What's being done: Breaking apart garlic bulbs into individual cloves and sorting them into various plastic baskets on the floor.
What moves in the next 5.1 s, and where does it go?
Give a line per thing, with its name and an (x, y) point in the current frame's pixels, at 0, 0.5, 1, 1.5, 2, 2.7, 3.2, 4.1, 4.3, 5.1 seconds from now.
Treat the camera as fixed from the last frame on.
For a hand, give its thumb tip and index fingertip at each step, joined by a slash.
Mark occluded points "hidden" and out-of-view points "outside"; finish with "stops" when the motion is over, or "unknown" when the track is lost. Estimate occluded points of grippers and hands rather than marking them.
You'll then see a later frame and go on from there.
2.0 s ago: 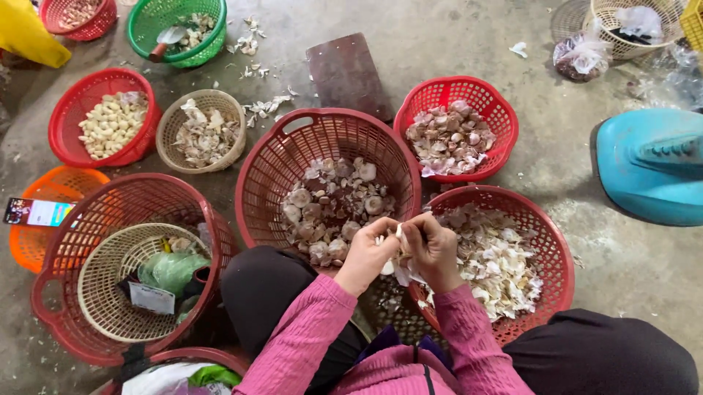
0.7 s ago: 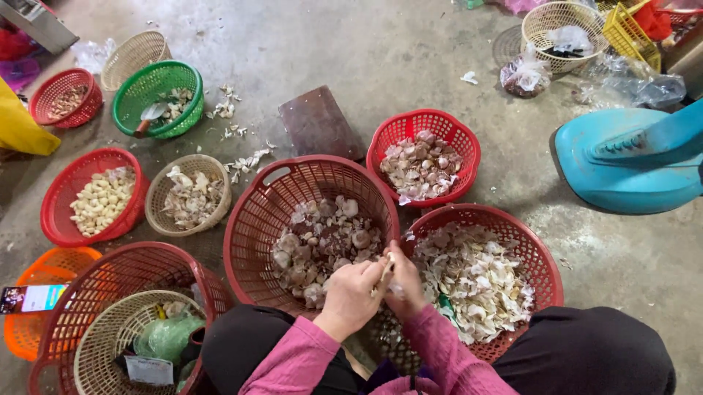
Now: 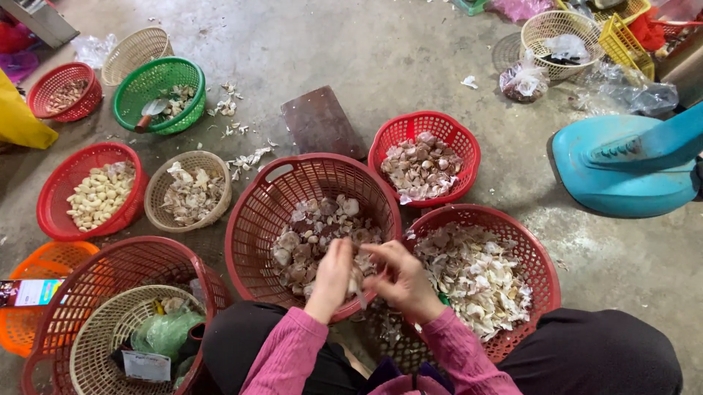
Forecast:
partly split garlic bulb: (355, 281) (359, 271) (362, 266) (347, 265) (363, 272) (363, 264) (358, 265) (348, 267) (363, 262) (387, 270)
left hand: (348, 250)/(357, 247) (359, 240)/(369, 238) (368, 245)/(371, 240) (351, 247)/(366, 250) (360, 247)/(377, 246) (355, 243)/(367, 243) (373, 253)/(373, 246) (348, 237)/(343, 235) (361, 243)/(370, 241) (355, 260)/(358, 264)
right hand: (362, 278)/(360, 250) (360, 268)/(357, 252) (363, 270)/(356, 255) (391, 244)/(388, 237) (360, 269)/(358, 258) (372, 258)/(368, 252) (362, 268)/(355, 272) (369, 258)/(366, 252) (359, 266)/(356, 261) (391, 245)/(380, 247)

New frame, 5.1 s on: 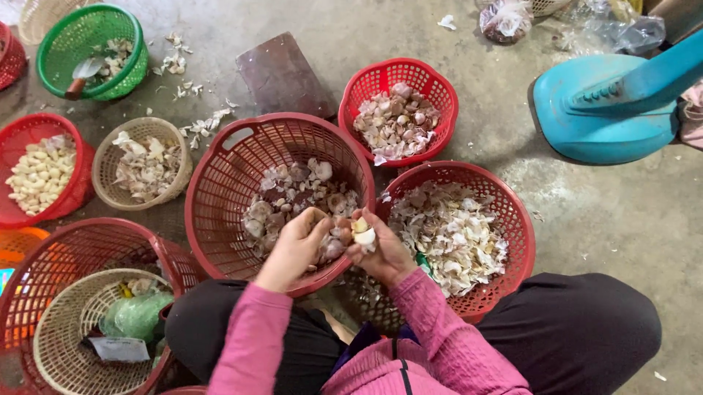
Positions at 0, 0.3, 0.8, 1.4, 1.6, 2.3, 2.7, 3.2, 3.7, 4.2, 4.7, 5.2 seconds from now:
partly split garlic bulb: (364, 234) (384, 229) (396, 120) hidden hidden hidden hidden hidden hidden hidden hidden hidden
handful of garlic cloves: hidden hidden hidden hidden hidden hidden hidden hidden hidden hidden (296, 229) (308, 211)
left hand: (328, 227)/(332, 231) (183, 183)/(156, 174) (141, 188)/(122, 178) (160, 212)/(137, 193) (167, 212)/(147, 195) (136, 244)/(119, 215) (174, 243)/(174, 225) (287, 219)/(292, 216) (276, 217)/(272, 207) (282, 282)/(282, 286) (291, 261)/(290, 266) (291, 274)/(288, 279)
right hand: (365, 208)/(354, 211) (384, 203)/(370, 206) (424, 119)/(406, 124) (298, 264)/(285, 257) (308, 245)/(311, 235) (263, 256)/(273, 252) (265, 259)/(270, 256) (316, 206)/(319, 201) (315, 206)/(320, 203) (290, 217)/(292, 220) (282, 210)/(286, 226) (296, 195)/(294, 203)

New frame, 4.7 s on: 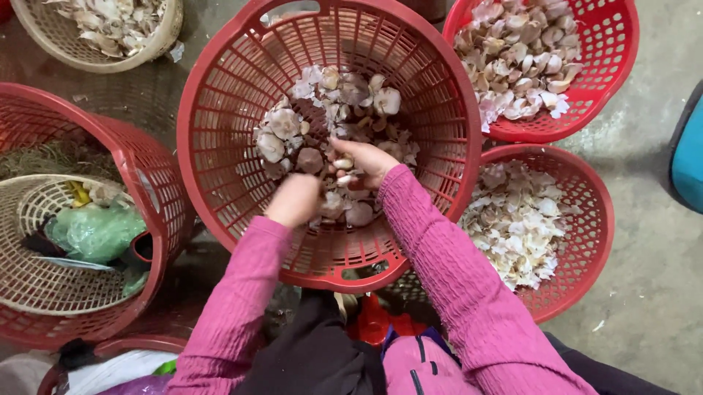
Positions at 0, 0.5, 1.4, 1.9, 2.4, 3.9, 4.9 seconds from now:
handful of garlic cloves: (344, 168) (375, 162) (572, 80) hidden hidden hidden hidden
pale garlic bulb: hidden hidden hidden (402, 172) (515, 264) (515, 234) (506, 265)
left hand: (323, 202)/(321, 205) (311, 196)/(306, 200) (333, 172)/(327, 161) (395, 202)/(413, 137) (577, 243)/(537, 226) (545, 240)/(558, 222) (535, 278)/(547, 231)
right hand: (331, 135)/(330, 157) (366, 132)/(358, 143) (581, 84)/(590, 70) (427, 163)/(429, 141) (561, 235)/(521, 235) (539, 233)/(521, 224) (523, 196)/(507, 216)

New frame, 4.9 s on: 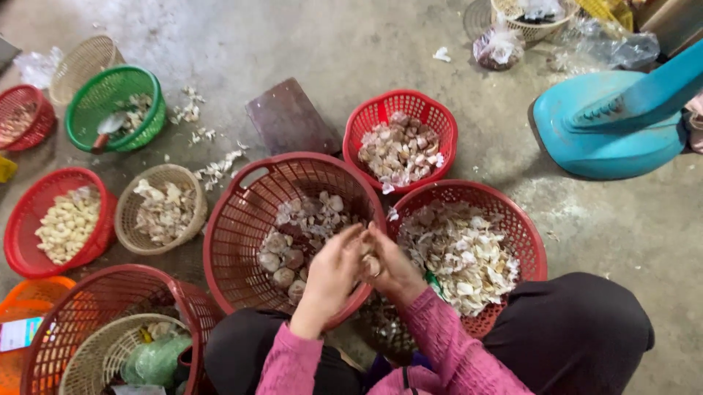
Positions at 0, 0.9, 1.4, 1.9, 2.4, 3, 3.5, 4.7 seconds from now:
pale garlic bulb: (370, 260) (360, 243) (353, 252) (344, 253) (295, 257) (315, 256) (331, 255) (401, 230)
left hand: (355, 247)/(361, 226) (354, 247)/(356, 221) (347, 244)/(356, 237) (354, 252)/(354, 247) (288, 247)/(300, 235) (312, 245)/(324, 240) (335, 251)/(343, 267) (199, 231)/(155, 206)
right hand: (374, 223)/(367, 236) (366, 246)/(356, 234) (362, 228)/(358, 249) (350, 231)/(346, 252) (351, 239)/(348, 241) (327, 261)/(326, 255) (341, 259)/(341, 252) (412, 216)/(400, 210)

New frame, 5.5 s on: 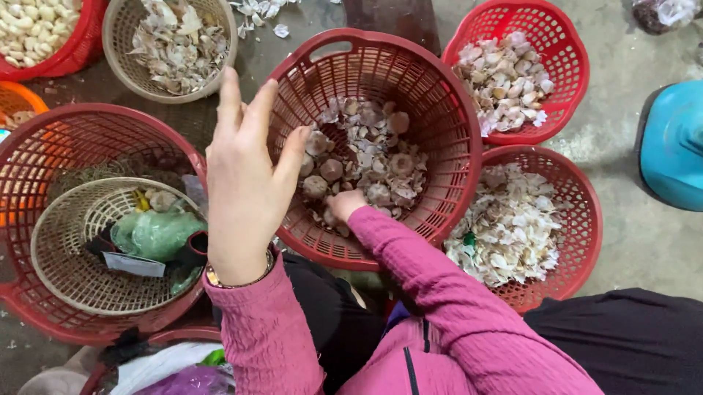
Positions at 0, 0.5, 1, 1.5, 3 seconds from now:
whole white garlic bulb: hidden hidden (425, 182) (504, 227) (493, 209)
left hand: (303, 130)/(268, 81) (312, 145)/(285, 98) (449, 219)/(436, 158) (511, 208)/(529, 209) (498, 189)/(504, 180)
right hand: (332, 209)/(338, 205) (323, 199)/(314, 183) (454, 144)/(408, 156) (532, 209)/(502, 216) (494, 223)/(507, 200)

